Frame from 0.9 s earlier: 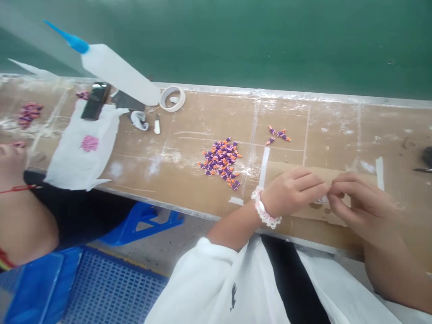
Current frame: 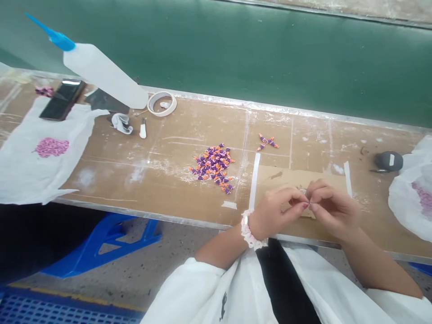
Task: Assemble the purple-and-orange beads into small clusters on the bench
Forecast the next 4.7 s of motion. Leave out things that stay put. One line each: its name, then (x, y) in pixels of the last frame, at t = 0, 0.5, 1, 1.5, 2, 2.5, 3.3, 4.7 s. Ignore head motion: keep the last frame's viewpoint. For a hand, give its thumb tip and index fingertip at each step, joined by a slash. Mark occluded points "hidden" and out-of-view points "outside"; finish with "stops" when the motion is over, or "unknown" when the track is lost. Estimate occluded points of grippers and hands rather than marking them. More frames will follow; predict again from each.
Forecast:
purple-and-orange bead: hidden hidden hidden hidden (269, 193) (290, 207) (295, 193) (293, 192)
tiny pink bead: (309, 203) (305, 204) (309, 202) (314, 200) (318, 197) (297, 202) (299, 198) (298, 196)
left hand: (309, 205)/(308, 208) (302, 204)/(303, 211) (231, 190)/(228, 194) (233, 185)/(227, 188) (271, 196)/(265, 203) (296, 207)/(287, 216) (294, 187)/(298, 199) (296, 191)/(294, 199)
right hand: (310, 204)/(313, 209) (307, 206)/(309, 212) (316, 202)/(317, 204) (308, 198)/(315, 205) (318, 197)/(321, 202) (296, 201)/(302, 208) (302, 198)/(301, 207) (299, 197)/(297, 203)

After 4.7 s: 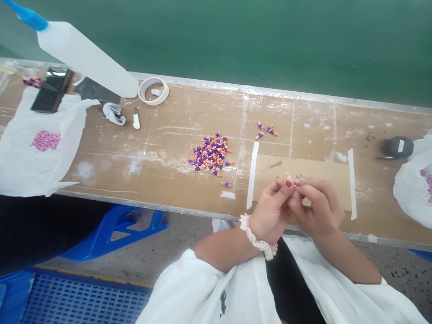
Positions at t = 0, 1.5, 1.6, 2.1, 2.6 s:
purple-and-orange bead: (291, 181) (261, 125) (270, 128) (267, 124) (267, 124)
white tissue holding pink beads: (416, 180) (416, 180) (416, 180) (411, 180) (404, 180)
left hand: (294, 180)/(292, 188) (268, 127)/(261, 126) (280, 130)/(274, 130) (417, 184)/(379, 175) (381, 188)/(366, 186)
right hand: (297, 186)/(295, 193) (420, 182)/(423, 189) (417, 183)/(423, 190) (420, 180)/(410, 173) (412, 177)/(401, 167)

